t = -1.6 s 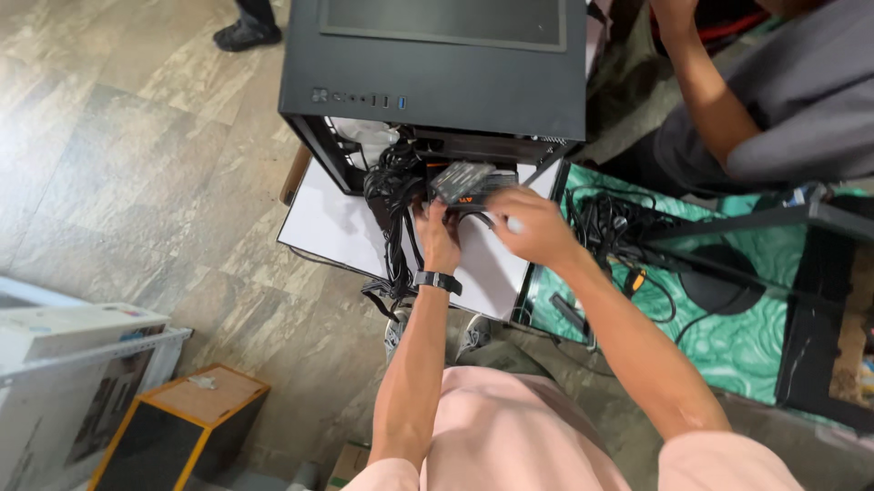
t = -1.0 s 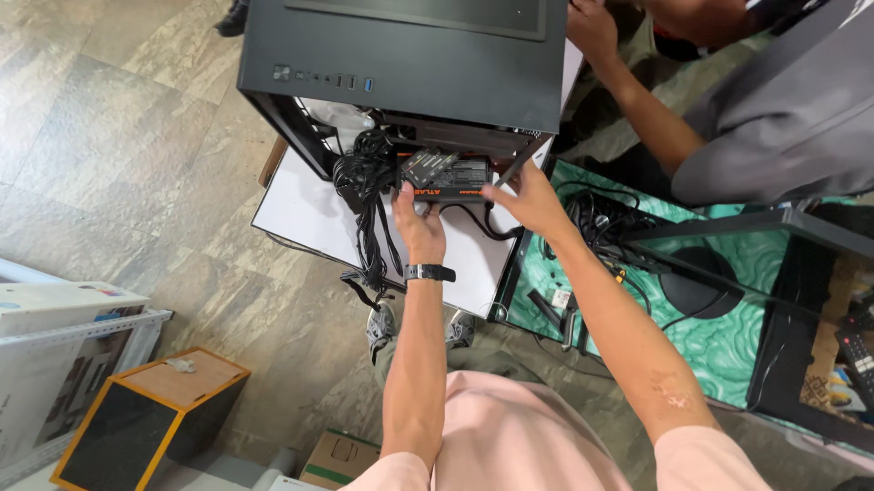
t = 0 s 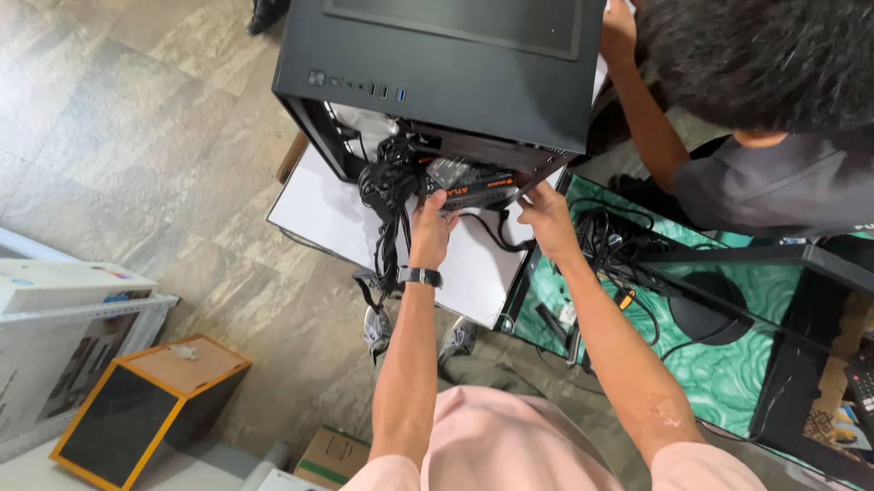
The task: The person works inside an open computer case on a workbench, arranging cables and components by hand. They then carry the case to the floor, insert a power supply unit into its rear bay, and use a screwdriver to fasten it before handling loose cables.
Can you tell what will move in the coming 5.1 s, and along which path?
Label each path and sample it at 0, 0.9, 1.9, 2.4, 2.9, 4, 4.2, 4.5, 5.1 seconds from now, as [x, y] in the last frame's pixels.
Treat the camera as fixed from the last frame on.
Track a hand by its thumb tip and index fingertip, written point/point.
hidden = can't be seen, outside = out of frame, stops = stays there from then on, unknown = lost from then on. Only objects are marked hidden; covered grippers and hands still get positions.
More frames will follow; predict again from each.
black power supply unit with cables: [470, 185] [483, 190] [487, 201] [486, 201] [476, 189] [419, 196] [423, 198] [426, 197] [409, 190]
dark gray computer case: [437, 72] [437, 72] [437, 72] [437, 72] [445, 69] [403, 102] [406, 110] [414, 134] [414, 134]
left hand: [441, 189]/[448, 184] [460, 179]/[446, 181] [469, 187]/[454, 170] [534, 217]/[449, 173] [534, 199]/[452, 168] [430, 216]/[371, 156] [434, 216]/[368, 153] [427, 215]/[370, 158] [409, 208]/[354, 156]
right hand: [519, 217]/[516, 172] [516, 218]/[516, 178] [518, 223]/[525, 190] [520, 212]/[529, 176] [527, 226]/[521, 183] [432, 259]/[441, 211] [421, 253]/[431, 209] [424, 253]/[441, 214] [441, 267]/[441, 240]

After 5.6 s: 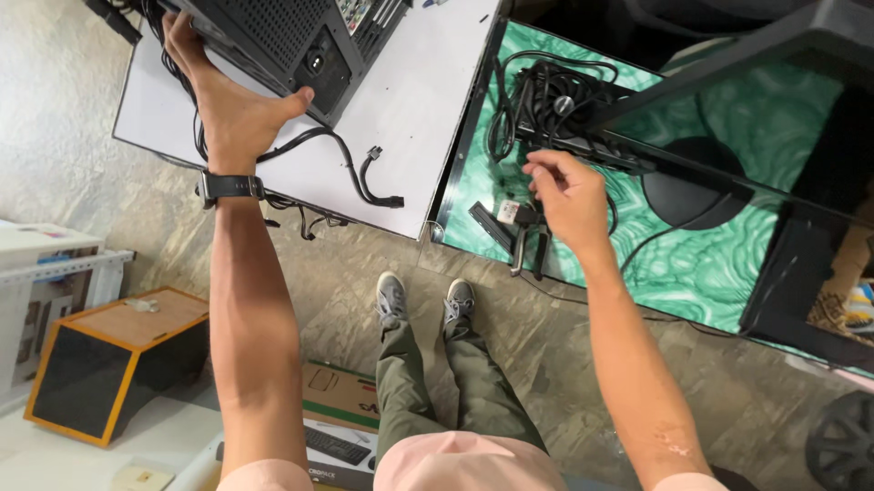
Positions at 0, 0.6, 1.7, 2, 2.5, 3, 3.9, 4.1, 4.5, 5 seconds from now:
orange and black screwdriver: [577, 193] [577, 193] [610, 221] [581, 201] [526, 163] [552, 194] [339, 129] [330, 131] [322, 130] hidden
left hand: [298, 99]/[199, 22] [304, 90]/[199, 9] [337, 82]/outside [338, 83]/outside [340, 84]/[235, 1] [345, 90]/[244, 8] [333, 103]/[239, 25] [332, 104]/[236, 25] [334, 104]/[243, 25] [339, 95]/[247, 25]
right hand: [535, 167]/[529, 156] [557, 243]/[555, 241] [615, 222]/[605, 217] [635, 226]/[654, 201] [537, 172]/[539, 169] [530, 173]/[529, 172] [346, 106]/[349, 98] [337, 98]/[336, 96] [341, 94]/[342, 91] [343, 97]/[343, 100]

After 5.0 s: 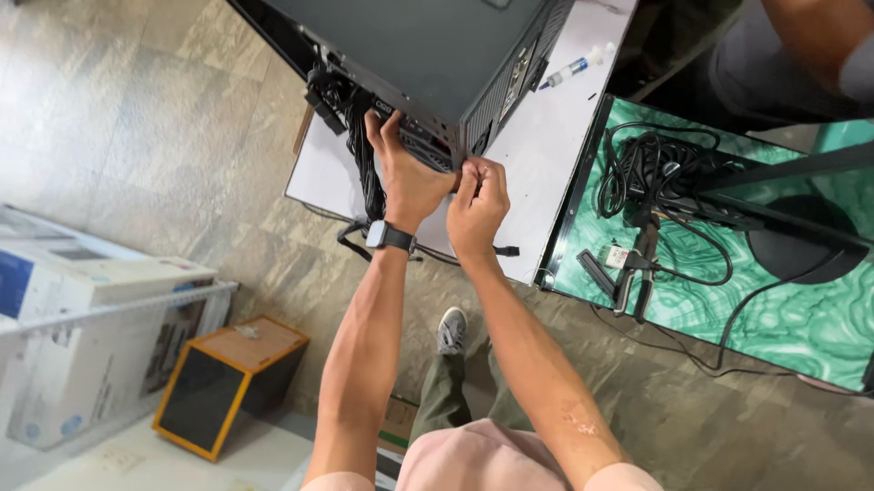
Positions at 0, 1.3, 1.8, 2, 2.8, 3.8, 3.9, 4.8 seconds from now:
left hand: [462, 161]/[397, 110] [473, 163]/[408, 108] [471, 163]/[406, 106] [474, 166]/[408, 106] [470, 163]/[407, 108] [473, 160]/[409, 109] [474, 160]/[409, 108] [481, 164]/[410, 108]

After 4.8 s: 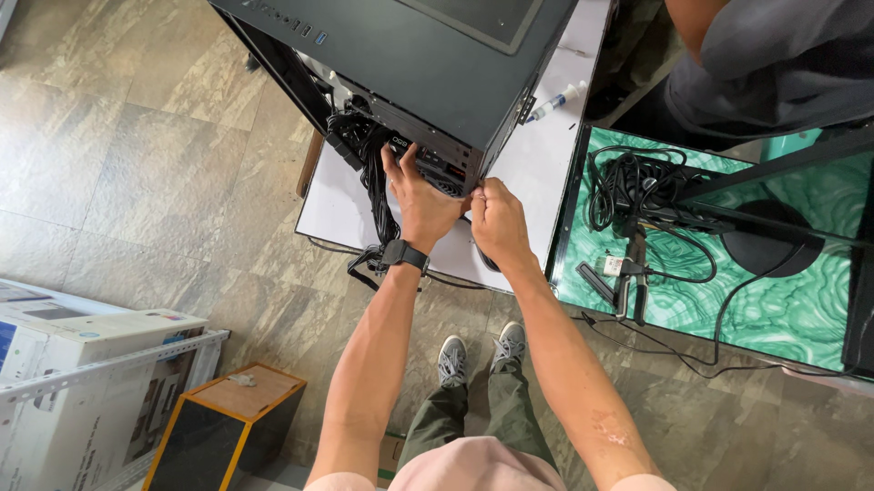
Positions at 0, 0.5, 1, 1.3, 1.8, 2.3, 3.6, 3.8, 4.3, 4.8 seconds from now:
orange and black screwdriver: hidden hidden [505, 228] [506, 209] [502, 206] [504, 206] [530, 216] [534, 213] stops
right hand: [476, 187]/[478, 192] [479, 187]/[479, 198] [509, 212]/[503, 208] [502, 212]/[501, 204] [494, 210]/[497, 205] [501, 211]/[504, 209] [558, 205]/[550, 210] [549, 218]/[552, 212] stops

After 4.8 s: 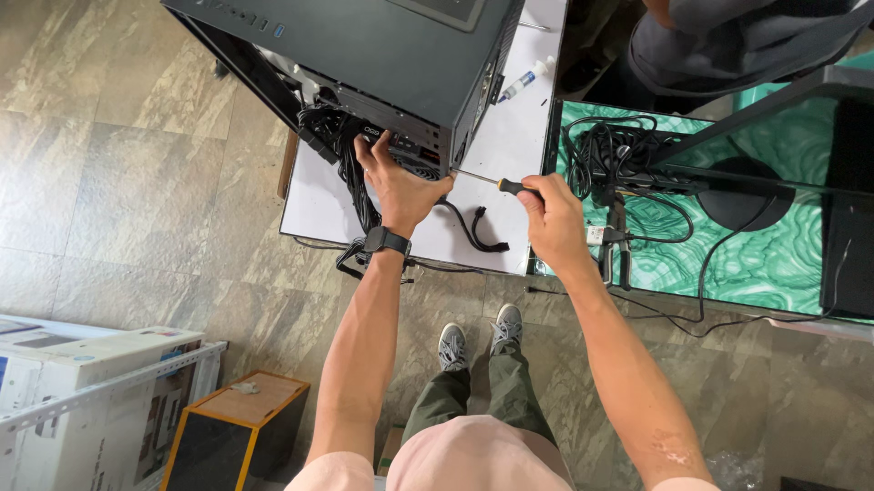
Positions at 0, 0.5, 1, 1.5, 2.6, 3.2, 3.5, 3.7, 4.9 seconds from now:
orange and black screwdriver: [511, 187] [509, 196] [506, 199] [507, 193] [504, 201] [502, 204] [501, 196] [496, 198] [613, 206]
left hand: [450, 173]/[384, 131] [449, 173]/[383, 129] [448, 173]/[381, 131] [448, 174]/[383, 130] [448, 180]/[386, 130] [447, 177]/[380, 134] [452, 180]/[379, 136] [452, 176]/[379, 133] [542, 225]/[545, 220]
right hand: [525, 193]/[528, 187] [515, 203]/[520, 199] [504, 211]/[514, 196] [501, 203]/[508, 190] [501, 183]/[497, 205] [500, 191]/[495, 212] [494, 204]/[500, 193] [497, 197]/[494, 204] [608, 216]/[604, 213]

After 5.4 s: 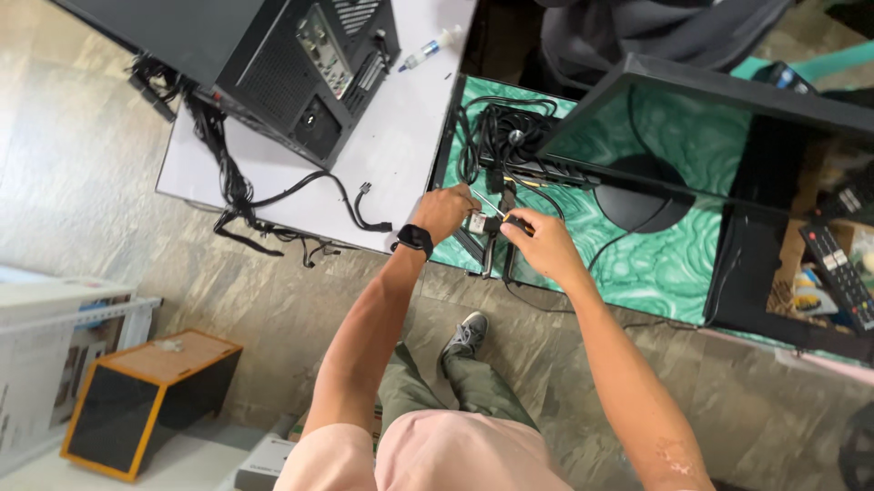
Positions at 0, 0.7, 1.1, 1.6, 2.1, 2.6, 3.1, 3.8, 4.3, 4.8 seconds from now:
orange and black screwdriver: [512, 220] [475, 208] [438, 203] [430, 201] [415, 199] [403, 193] [411, 173] [403, 152] [400, 147] [410, 149]
small metal screw: hidden [421, 176] [387, 181] [378, 181] [363, 174] [348, 163] [365, 137] [357, 119] [350, 113] [361, 115]
left hand: [470, 206]/[478, 208] [421, 177]/[429, 179] [378, 182]/[384, 173] [370, 183]/[378, 176] [354, 173]/[365, 169] [339, 167]/[355, 156] [267, 110]/[209, 84] [324, 146]/[257, 94] [323, 145]/[251, 88] [326, 144]/[260, 92]
right hand: [505, 229]/[509, 221] [467, 217]/[470, 204] [431, 213]/[434, 197] [421, 208]/[422, 190] [407, 207]/[409, 198] [395, 202]/[395, 189] [404, 181]/[404, 171] [395, 159]/[399, 150] [391, 153]/[393, 141] [420, 133]/[410, 149]

